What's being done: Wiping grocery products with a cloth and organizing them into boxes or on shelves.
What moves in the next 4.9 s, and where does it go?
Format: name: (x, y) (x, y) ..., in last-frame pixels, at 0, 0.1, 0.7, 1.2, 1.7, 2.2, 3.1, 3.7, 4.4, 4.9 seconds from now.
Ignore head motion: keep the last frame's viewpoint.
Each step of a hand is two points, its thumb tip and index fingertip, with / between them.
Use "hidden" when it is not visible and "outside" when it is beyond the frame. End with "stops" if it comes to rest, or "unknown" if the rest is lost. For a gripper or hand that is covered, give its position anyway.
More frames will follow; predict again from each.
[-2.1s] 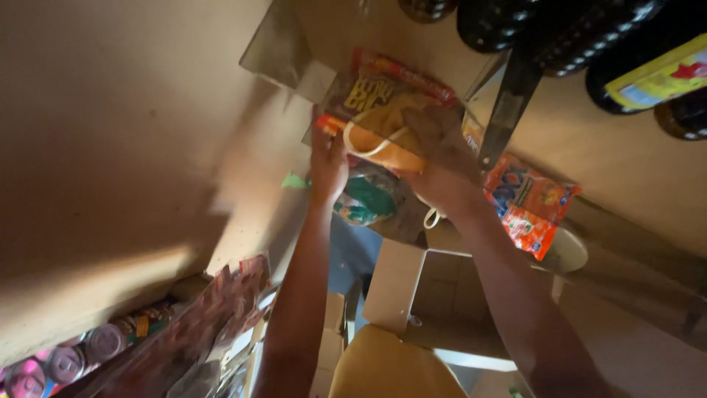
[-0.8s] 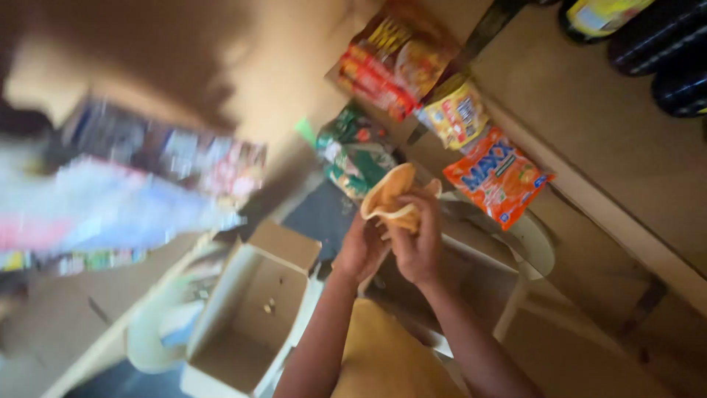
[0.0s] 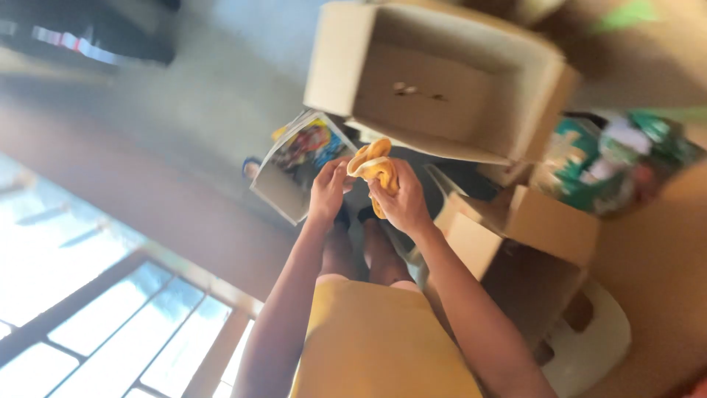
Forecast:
orange cloth with cream trim: (374, 169) (334, 178) (292, 130) (307, 120) (314, 129) (317, 123) (307, 124) (291, 174) (284, 227) (342, 247)
dark brown Kopiko candy bag: hidden hidden hidden hidden hidden hidden (301, 127) (277, 141) (244, 130) (275, 110)
left hand: (342, 164)/(351, 160) (309, 176)/(314, 172) (290, 141)/(288, 136) (299, 98)/(296, 91) (283, 106)/(280, 97) (253, 150)/(251, 140) (305, 132)/(303, 124) (256, 157)/(235, 154) (191, 113)/(214, 109) (130, 72)/(239, 38)
right hand: (372, 181)/(378, 168) (331, 185)/(338, 172) (286, 136)/(298, 124) (293, 98)/(298, 92) (317, 87)/(305, 88) (299, 99)/(308, 89) (291, 103)/(303, 107) (285, 137)/(288, 133) (269, 189)/(279, 169) (345, 210)/(352, 153)

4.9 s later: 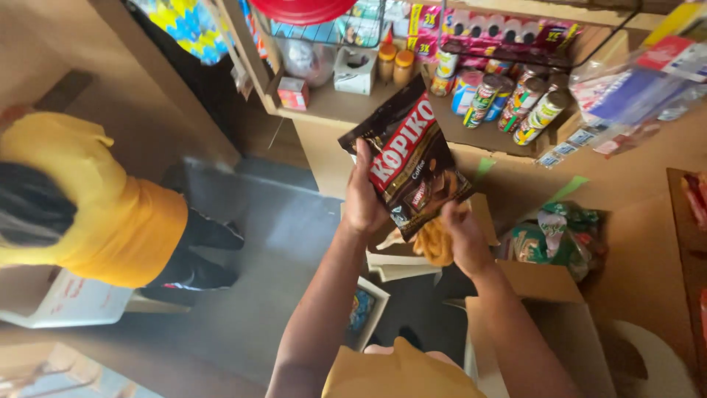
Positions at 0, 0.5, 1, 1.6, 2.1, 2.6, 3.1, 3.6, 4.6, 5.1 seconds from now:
orange cloth with cream trim: (435, 241) (485, 170) (561, 161) (658, 129) outside outside (644, 185) outside outside (668, 183)
dark brown Kopiko candy bag: (407, 158) (547, 86) (653, 38) outside (624, 112) (637, 64) (620, 92) (614, 103) (622, 214) (581, 233)
left hand: (358, 140)/(399, 128) (481, 107)/(533, 101) (547, 41)/(619, 80) (629, 2)/(697, 27) (622, 28)/(656, 28) outside (588, 24)/(595, 35) (572, 106)/(571, 79) (591, 190)/(605, 154) (566, 201)/(576, 181)
right hand: (442, 207)/(431, 188) (493, 200)/(515, 148) (565, 195)/(592, 146) (616, 160)/(660, 91) outside (687, 151)/outside (638, 182)/(661, 141) (701, 183)/outside outside (646, 188)/(675, 157)

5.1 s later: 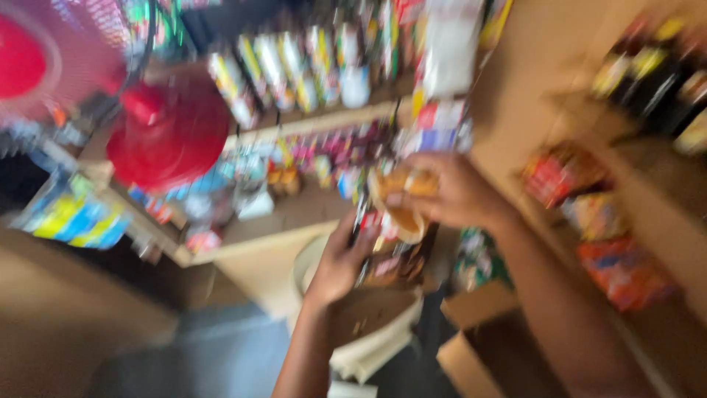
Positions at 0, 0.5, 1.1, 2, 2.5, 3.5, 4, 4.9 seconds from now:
orange cloth with cream trim: (402, 195) (367, 216) (401, 207) (344, 214) (365, 166) (343, 139) (363, 179) (348, 187)
dark brown Kopiko candy bag: (395, 245) (346, 164) (334, 185) (329, 169) (353, 224) (357, 233) (332, 223) (310, 214)
left hand: (372, 229)/(376, 212) (343, 207)/(357, 196) (344, 201)/(331, 181) (317, 194)/(350, 181) (338, 223)/(334, 202) (336, 222)/(353, 212) (309, 219)/(320, 202) (294, 200)/(295, 187)
right hand: (393, 202)/(397, 179) (356, 224)/(363, 192) (389, 198)/(387, 178) (344, 236)/(337, 207) (355, 178)/(346, 142) (350, 142)/(340, 123) (356, 178)/(340, 154) (335, 176)/(334, 165)

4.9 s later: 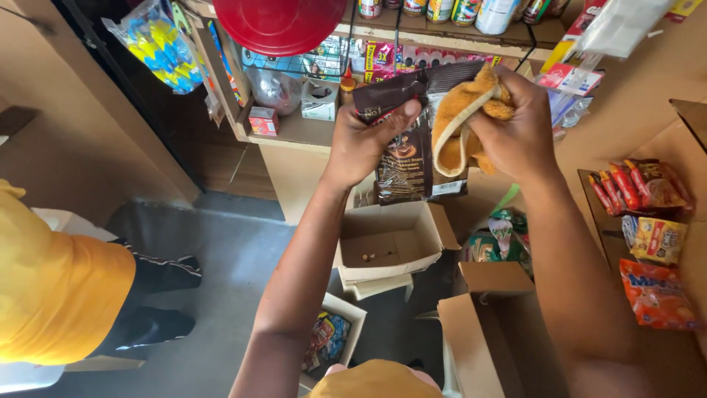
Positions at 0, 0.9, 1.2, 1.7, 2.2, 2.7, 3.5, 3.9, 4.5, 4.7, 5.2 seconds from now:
orange cloth with cream trim: (468, 122) (483, 154) (488, 148) (528, 120) (536, 111) (541, 101) (504, 108) (478, 135) (475, 156) (464, 162) (410, 170)
dark brown Kopiko candy bag: (418, 135) (413, 111) (428, 124) (436, 118) (438, 119) (446, 108) (430, 113) (425, 124) (409, 113) (405, 120) (443, 109)
left hand: (412, 113)/(415, 101) (371, 93)/(372, 78) (419, 101)/(412, 95) (412, 70)/(405, 75) (432, 88)/(432, 82) (425, 71)/(426, 65) (423, 72)/(420, 80) (421, 81)/(416, 73) (424, 157)/(418, 132) (415, 145)/(410, 151) (423, 172)/(425, 132)
right hand: (460, 105)/(466, 92) (477, 155)/(476, 114) (482, 150)/(482, 115) (522, 118)/(532, 90) (533, 101)/(551, 78) (536, 88)/(557, 74) (503, 97)/(504, 80) (487, 123)/(494, 112) (473, 147)/(477, 126) (471, 151)/(480, 142) (414, 159)/(429, 120)

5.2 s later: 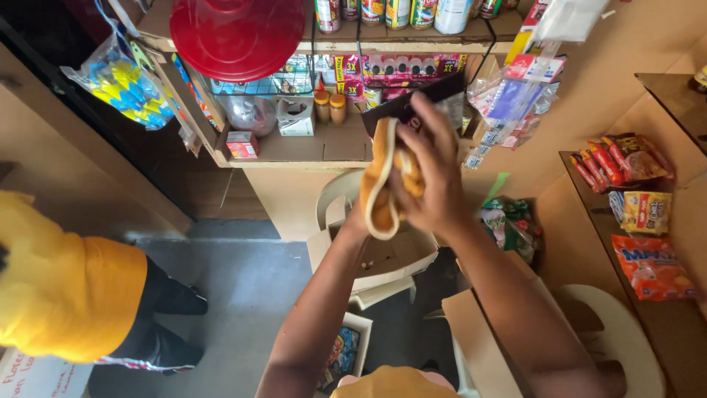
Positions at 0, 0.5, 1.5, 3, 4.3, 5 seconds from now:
orange cloth with cream trim: (389, 177) (447, 130) (586, 105) (617, 178) outside outside
dark brown Kopiko candy bag: (414, 111) (407, 149) (543, 157) (633, 89) (657, 126) (639, 130)
left hand: (404, 175)/(401, 135) (426, 179)/(413, 125) (520, 103)/(559, 112) (633, 102)/(607, 86) (603, 108)/(638, 113) (618, 86)/(615, 87)
right hand: (391, 164)/(399, 125) (450, 118)/(475, 91) (564, 127)/(577, 92) (603, 188)/(628, 177) outside (704, 174)/outside

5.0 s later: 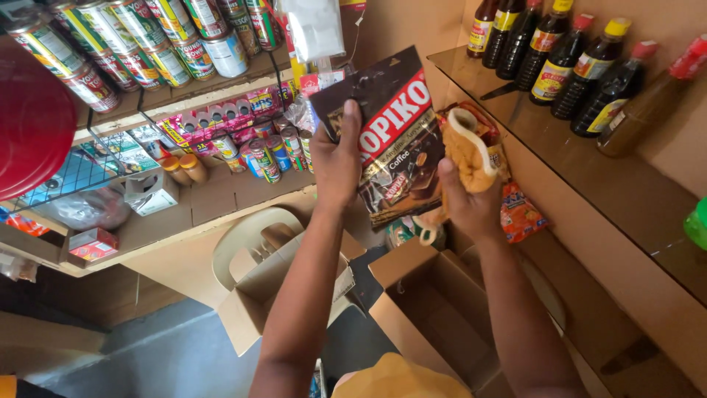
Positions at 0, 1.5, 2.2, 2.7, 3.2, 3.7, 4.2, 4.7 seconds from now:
orange cloth with cream trim: (468, 155) (472, 216) (502, 304) (531, 333) (635, 393) (636, 369) (597, 312) (601, 309)
dark brown Kopiko candy bag: (389, 138) (401, 186) (461, 253) (512, 271) (596, 314) (598, 299) (595, 278) (597, 278)
left hand: (351, 107)/(359, 104) (366, 176)/(385, 163) (435, 221)/(433, 227) (479, 246)/(485, 236) (550, 279)/(562, 265) (548, 263)/(575, 250) (566, 292)/(584, 268) (561, 292)/(586, 264)
right hand: (447, 162)/(456, 132) (452, 216)/(447, 196) (506, 288)/(498, 294) (551, 321)/(559, 322) (649, 373)/(663, 385) (632, 346)/(684, 373) (576, 324)/(622, 307) (575, 321)/(619, 304)

